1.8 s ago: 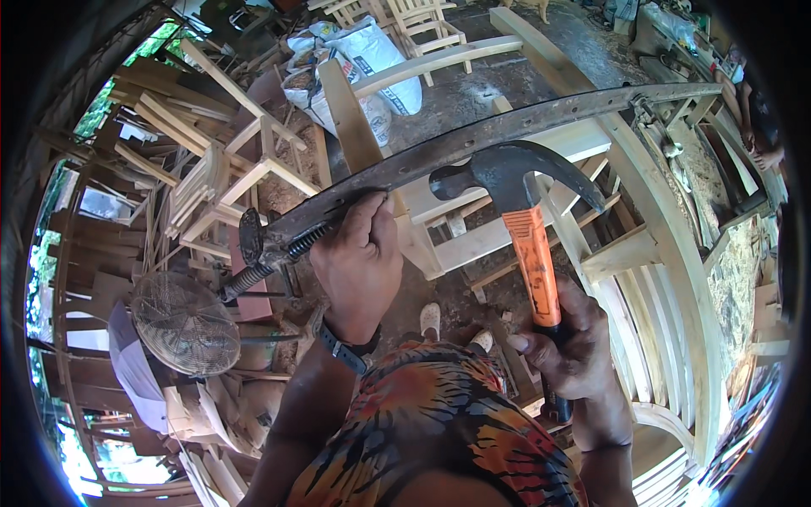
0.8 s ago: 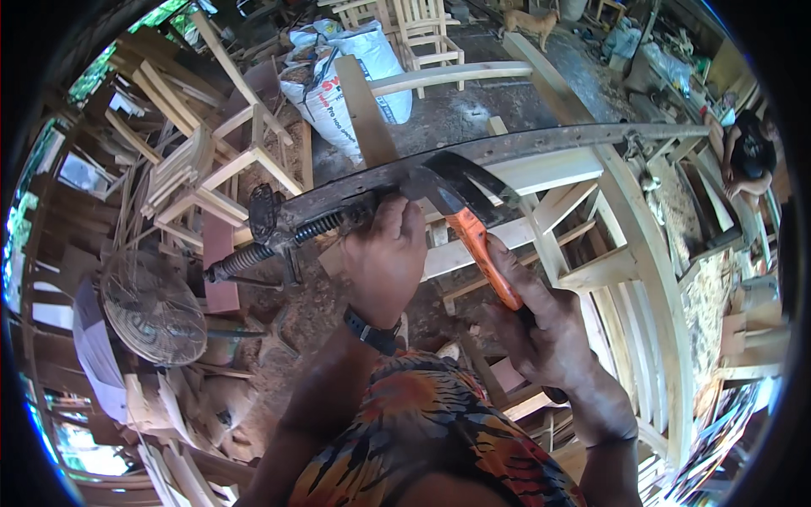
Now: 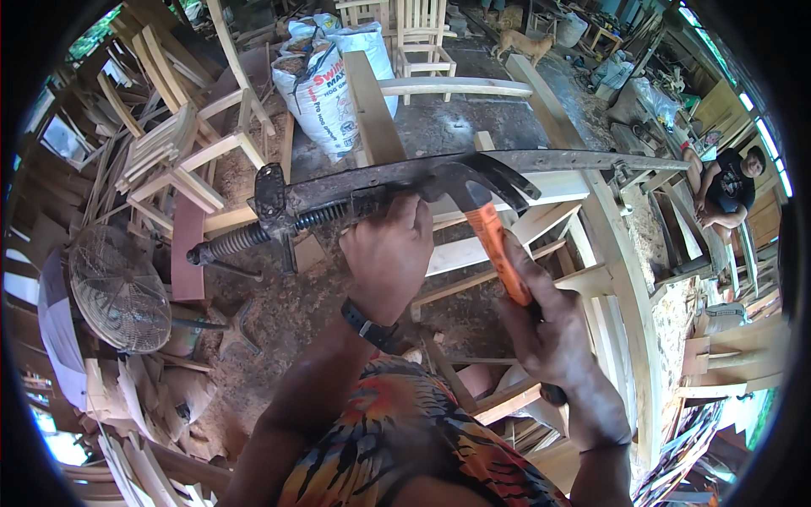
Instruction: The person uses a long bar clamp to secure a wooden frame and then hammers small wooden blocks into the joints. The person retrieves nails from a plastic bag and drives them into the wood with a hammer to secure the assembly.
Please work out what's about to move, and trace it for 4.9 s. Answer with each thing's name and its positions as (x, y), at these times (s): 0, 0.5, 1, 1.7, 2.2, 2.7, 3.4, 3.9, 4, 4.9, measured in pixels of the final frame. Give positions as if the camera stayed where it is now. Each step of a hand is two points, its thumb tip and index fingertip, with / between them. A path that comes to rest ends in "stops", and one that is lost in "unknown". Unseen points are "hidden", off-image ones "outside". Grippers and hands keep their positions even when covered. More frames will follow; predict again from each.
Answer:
claw hammer with orange and black handle: (498, 253) (537, 255) (547, 279) (575, 282) (483, 265) (523, 288) (540, 301) (462, 299) (456, 285) (416, 286)
left hand: (420, 207)/(417, 196) (415, 205)/(415, 196) (373, 199)/(365, 176) (341, 184)/(317, 183) (349, 179)/(323, 180) (348, 181)/(323, 186) (387, 187)/(433, 144) (404, 175)/(447, 176) (409, 171)/(455, 172) (412, 172)/(412, 189)
right hand: (513, 306)/(517, 241) (518, 308)/(540, 244) (514, 321)/(555, 275) (529, 336)/(580, 287) (488, 315)/(496, 263) (498, 341)/(532, 290) (502, 332)/(523, 299) (445, 276)/(456, 270) (459, 259)/(458, 253) (448, 222)/(435, 235)

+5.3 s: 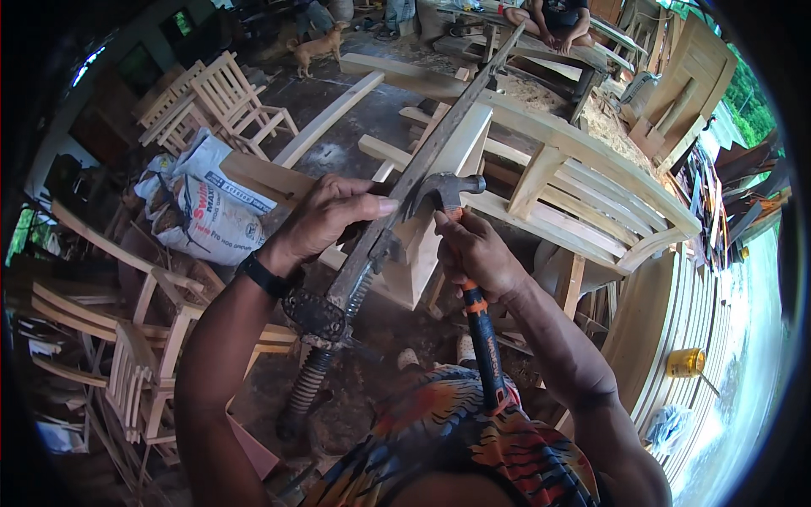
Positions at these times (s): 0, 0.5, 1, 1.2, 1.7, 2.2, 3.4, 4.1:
claw hammer with orange and black handle: (465, 269) (498, 249) (507, 273) (546, 263) (506, 251) (521, 244) (584, 226) (505, 239)
left hand: (390, 199)/(393, 217) (392, 199)/(407, 184) (390, 205)/(402, 172) (387, 207)/(396, 171) (387, 204)/(386, 164) (385, 209)/(385, 170) (391, 204)/(391, 169) (387, 208)/(395, 175)
right hand: (439, 212)/(441, 232) (477, 203)/(477, 198) (506, 317)/(504, 288) (538, 314)/(559, 247) (519, 303)/(530, 241) (526, 298)/(524, 244) (566, 291)/(588, 222) (479, 264)/(478, 254)

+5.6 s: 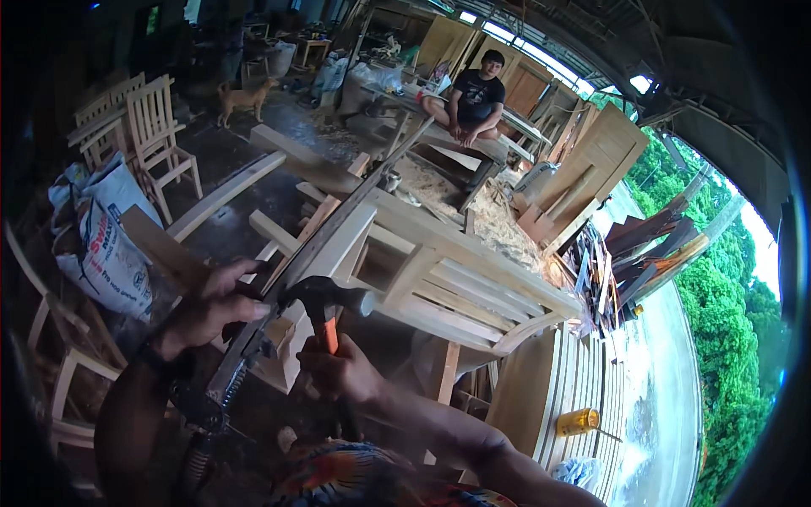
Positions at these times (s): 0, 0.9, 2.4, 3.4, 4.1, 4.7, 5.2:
claw hammer with orange and black handle: (331, 347) (388, 340) (341, 370) (431, 433) (513, 504) outside outside
left hand: (257, 309)/(271, 271) (266, 308)/(280, 279) (270, 302)/(280, 267) (260, 300)/(282, 281) (557, 412)/(564, 397) (580, 476)/(578, 476) (559, 468)/(557, 462)
right hand: (301, 354)/(308, 363) (387, 358)/(376, 319) (355, 390)/(341, 339) (419, 450)/(423, 439) (508, 500)/(510, 498) outside outside

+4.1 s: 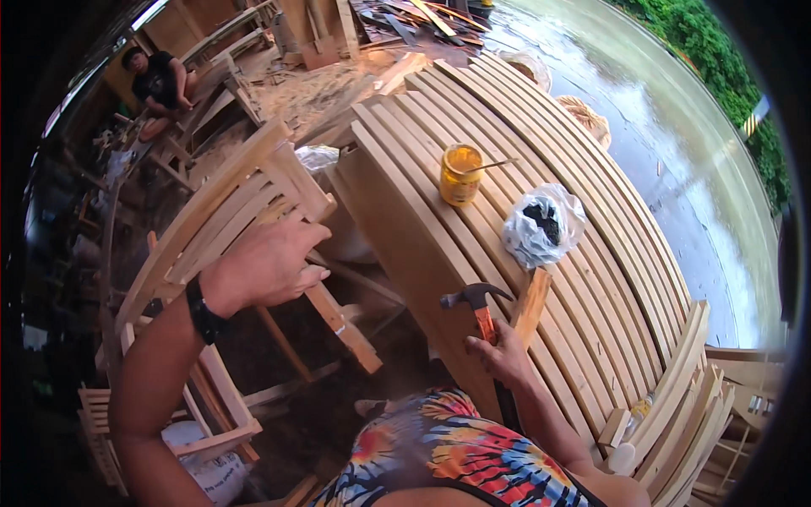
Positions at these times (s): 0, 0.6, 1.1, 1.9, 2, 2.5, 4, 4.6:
claw hammer with orange and black handle: (489, 335) (524, 352) (521, 355) (526, 348) (527, 345) (443, 270) (126, 461) (128, 460)
left hand: (321, 271)/(321, 238) (545, 224)/(544, 224) (522, 225)/(513, 222) (530, 216)/(527, 216) (523, 211)/(522, 212) (375, 202)/(369, 206) (151, 436)/(152, 433) (152, 438)/(153, 435)
right hand: (474, 340)/(481, 330) (508, 357)/(511, 351) (510, 360)/(511, 356) (514, 355)/(519, 352) (513, 354)/(518, 347) (435, 277)/(427, 256) (153, 497)/(122, 467) (154, 495)/(121, 464)

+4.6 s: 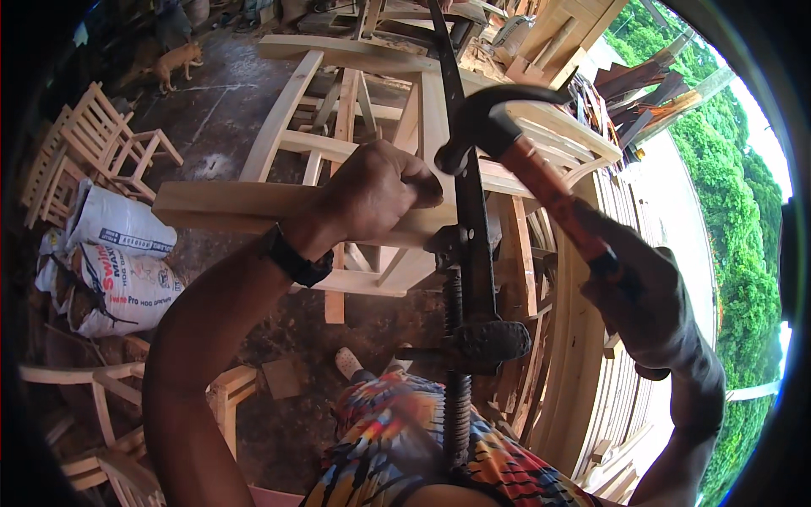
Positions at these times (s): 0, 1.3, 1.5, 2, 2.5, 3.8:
claw hammer with orange and black handle: (558, 199) (555, 200) (623, 140) (539, 213) (565, 158) (534, 214)
left hand: (432, 197)/(432, 194) (429, 199)/(431, 198) (402, 181)/(425, 160) (383, 168)/(407, 133) (378, 163)/(398, 123) (384, 165)/(399, 123)
right hand: (599, 282)/(589, 198) (612, 281)/(584, 207) (634, 235)/(645, 161) (583, 272)/(561, 216) (606, 253)/(590, 177) (580, 263)/(551, 206)

